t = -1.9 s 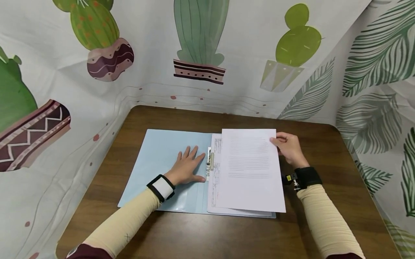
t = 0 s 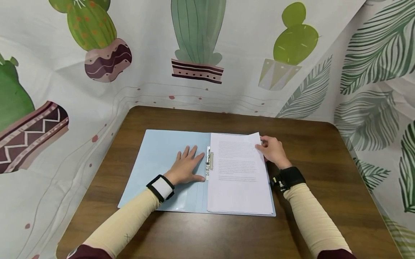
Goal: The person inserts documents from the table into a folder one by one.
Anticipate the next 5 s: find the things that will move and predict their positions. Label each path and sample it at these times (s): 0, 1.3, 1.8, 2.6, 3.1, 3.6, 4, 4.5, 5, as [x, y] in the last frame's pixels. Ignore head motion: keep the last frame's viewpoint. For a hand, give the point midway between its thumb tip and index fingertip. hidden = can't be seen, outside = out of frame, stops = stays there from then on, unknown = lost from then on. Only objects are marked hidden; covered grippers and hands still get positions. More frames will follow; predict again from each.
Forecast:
left hand: [202, 166] [202, 166] [202, 151] [207, 148] [206, 150] [204, 163] [204, 168] [206, 166] [206, 164]
right hand: [255, 142] [248, 166] stops

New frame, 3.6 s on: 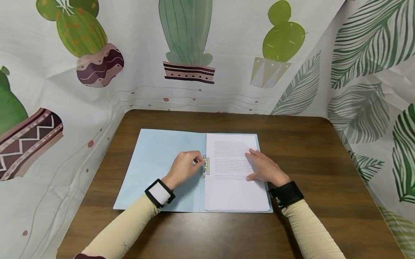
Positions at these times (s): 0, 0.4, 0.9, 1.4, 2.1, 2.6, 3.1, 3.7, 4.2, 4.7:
left hand: [199, 162] [200, 168] [202, 165] [202, 164] [203, 165] [202, 165] [202, 165] [199, 163] [141, 148] [133, 152]

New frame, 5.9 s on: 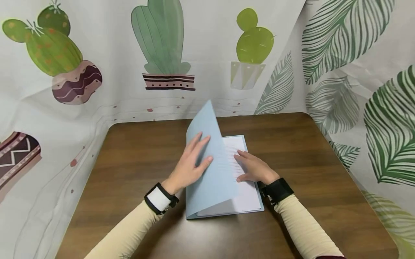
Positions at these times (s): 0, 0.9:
light blue folder with metal clip: [214, 169] [222, 173]
left hand: [207, 147] [220, 165]
right hand: [233, 166] [246, 123]

